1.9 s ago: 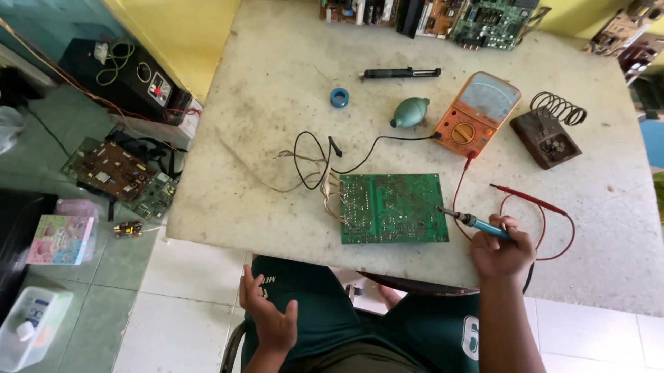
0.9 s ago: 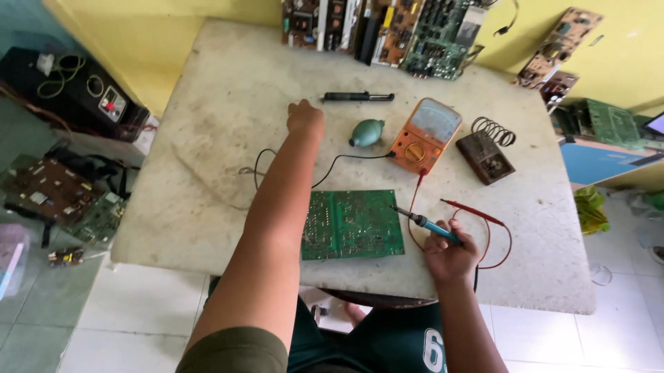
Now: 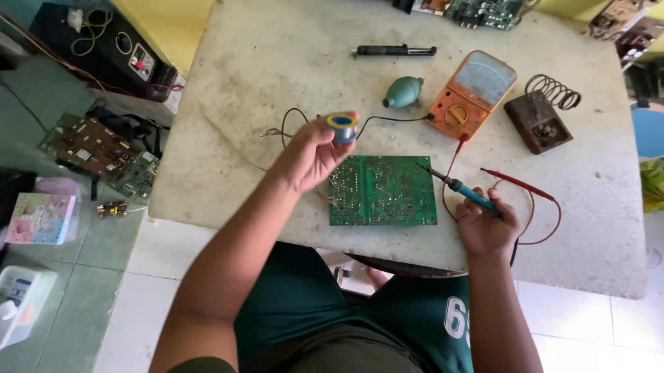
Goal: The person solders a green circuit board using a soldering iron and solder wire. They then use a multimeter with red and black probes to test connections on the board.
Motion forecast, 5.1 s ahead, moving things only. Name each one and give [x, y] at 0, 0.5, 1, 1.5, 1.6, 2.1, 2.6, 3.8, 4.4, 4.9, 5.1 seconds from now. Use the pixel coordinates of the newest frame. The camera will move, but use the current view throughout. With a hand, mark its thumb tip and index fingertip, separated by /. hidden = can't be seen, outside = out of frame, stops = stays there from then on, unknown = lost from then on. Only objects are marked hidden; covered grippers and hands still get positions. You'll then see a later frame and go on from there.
teal soldering iron: [470, 194] [468, 192] [469, 193] [469, 194] [468, 193] [468, 194] [468, 194] [468, 192] [466, 193] [460, 193] [418, 207]
blue solder wire spool: [342, 128] [329, 171] [325, 187] [335, 201] [334, 202] [334, 208] [328, 209] [320, 193] stops
left hand: [337, 135]/[353, 116] [318, 177]/[341, 156] [317, 198]/[333, 172] [335, 223]/[342, 182] [336, 225]/[339, 185] [350, 230]/[328, 195] [349, 223]/[326, 197] [336, 195]/[319, 185] [320, 187]/[312, 185] [327, 193]/[316, 182] [325, 190]/[315, 183]
right hand: [500, 206]/[494, 193] [499, 203]/[492, 192] [498, 204]/[492, 194] [497, 205]/[491, 196] [497, 205]/[491, 196] [497, 204]/[491, 195] [495, 204]/[490, 194] [496, 203]/[489, 193] [495, 204]/[488, 195] [468, 212]/[475, 198] [424, 217]/[430, 222]

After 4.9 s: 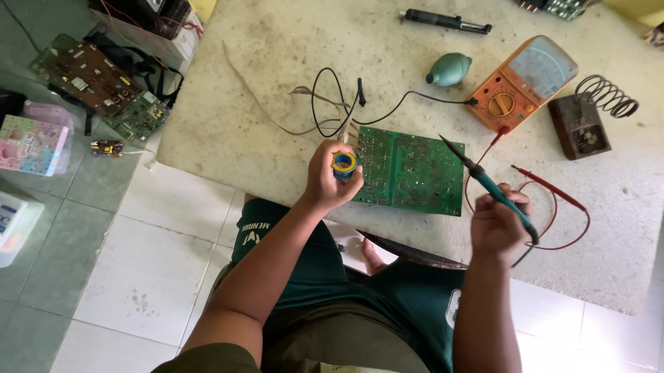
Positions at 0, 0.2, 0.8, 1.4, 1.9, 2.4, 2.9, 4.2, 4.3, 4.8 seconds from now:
teal soldering iron: [492, 189] [446, 197] [439, 198] [449, 200] [455, 217] [448, 220] [454, 220] stops
blue solder wire spool: [344, 165] [344, 165] [350, 168] [353, 173] [366, 175] [371, 176] [368, 179] [370, 156] [370, 153] [370, 167]
left hand: [357, 167]/[348, 154] [356, 164]/[348, 155] [367, 169]/[352, 153] [373, 177]/[359, 158] [383, 178]/[376, 165] [387, 180]/[383, 165] [388, 184]/[386, 159] [375, 168]/[378, 155] [376, 166]/[380, 151] [380, 176]/[374, 161]
right hand: [496, 209]/[507, 196] [450, 208]/[456, 213] [438, 195]/[442, 210] [464, 222]/[465, 204] [456, 223]/[461, 216] [447, 217]/[451, 223] [454, 220]/[455, 222] stops

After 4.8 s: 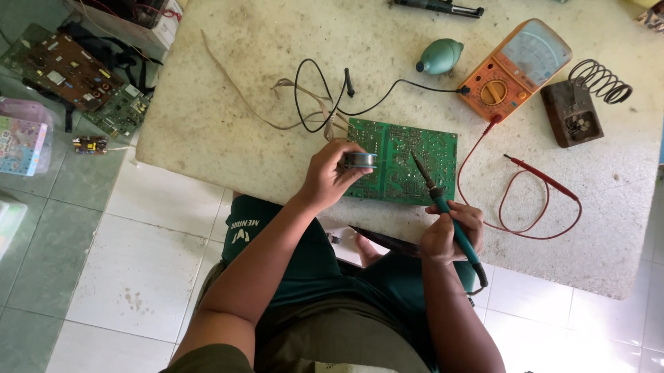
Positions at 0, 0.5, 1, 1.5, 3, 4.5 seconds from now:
blue solder wire spool: [359, 161] [366, 168] [365, 168] [361, 167] [369, 181] [372, 181]
left hand: [370, 170]/[363, 154] [372, 175]/[364, 161] [372, 175]/[362, 161] [371, 173]/[361, 160] [378, 184]/[370, 178] [378, 182]/[371, 176]
right hand: [449, 212]/[451, 216] [447, 212]/[450, 215] [449, 215]/[450, 217] [446, 218]/[447, 222] [463, 218]/[464, 223] [450, 222]/[453, 228]

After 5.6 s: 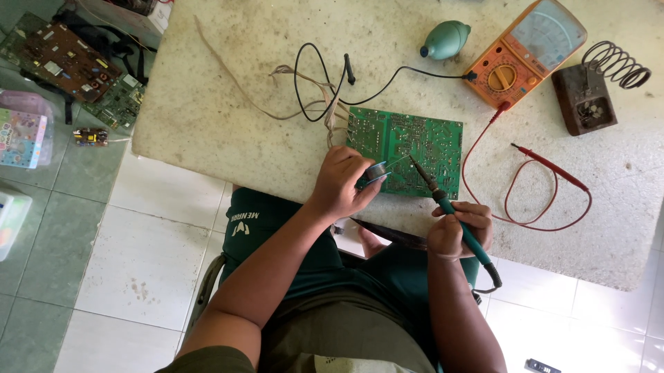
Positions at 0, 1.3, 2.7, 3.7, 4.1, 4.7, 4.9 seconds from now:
teal soldering iron: [451, 213] [452, 212] [452, 214] [476, 223] [481, 222] [468, 229] [466, 228]
blue solder wire spool: [373, 173] [374, 172] [370, 173] [404, 189] [408, 184] [403, 190] [404, 188]
left hand: [380, 175]/[373, 168] [381, 175]/[373, 168] [377, 175]/[378, 159] [403, 196]/[408, 176] [412, 192]/[410, 174] [410, 192]/[404, 180] [410, 189]/[405, 180]
right hand: [453, 215]/[456, 220] [453, 214]/[456, 219] [453, 215]/[458, 220] [470, 222]/[476, 224] [473, 221]/[486, 221] [466, 231]/[471, 232] [465, 232]/[470, 234]

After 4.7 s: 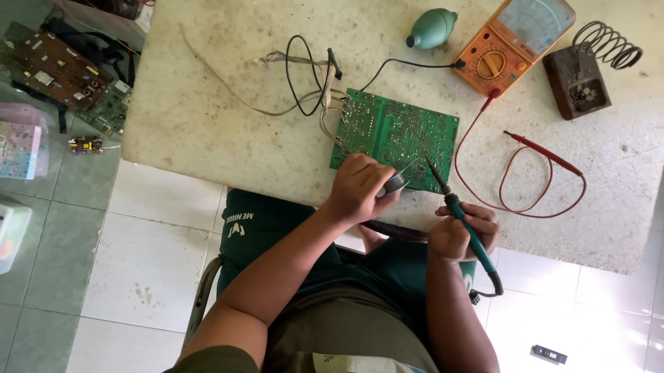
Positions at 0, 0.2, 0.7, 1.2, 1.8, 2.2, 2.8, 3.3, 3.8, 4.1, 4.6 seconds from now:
blue solder wire spool: [393, 183] [394, 182] [392, 182] [392, 183] [393, 182] [393, 182] [393, 181] [393, 181] [392, 182] [388, 181] [379, 178]
left hand: [400, 185]/[393, 173] [400, 182]/[394, 173] [400, 183]/[394, 172] [400, 182]/[394, 173] [400, 184]/[393, 172] [400, 183]/[394, 173] [399, 183]/[393, 173] [400, 183]/[393, 173] [399, 182]/[393, 173] [394, 181]/[389, 174] [387, 178]/[375, 175]

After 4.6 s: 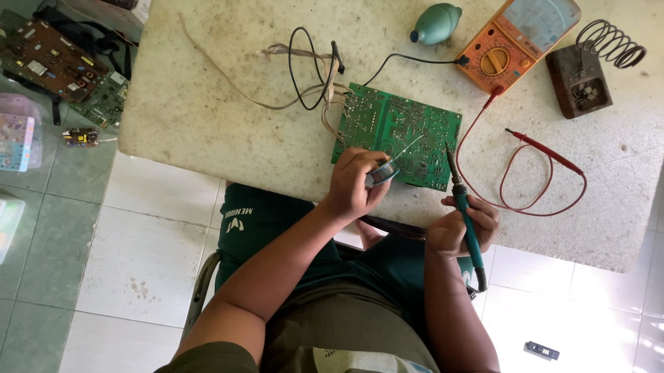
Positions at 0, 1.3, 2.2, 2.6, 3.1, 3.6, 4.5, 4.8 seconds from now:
blue solder wire spool: [382, 173] [411, 180] [408, 173] stops
left hand: [390, 173]/[378, 170] [419, 182]/[407, 177] [416, 180]/[401, 171] [414, 178]/[401, 170] stops
right hand: [460, 212]/[467, 214] [465, 213]/[472, 211] [457, 209]/[462, 207] stops

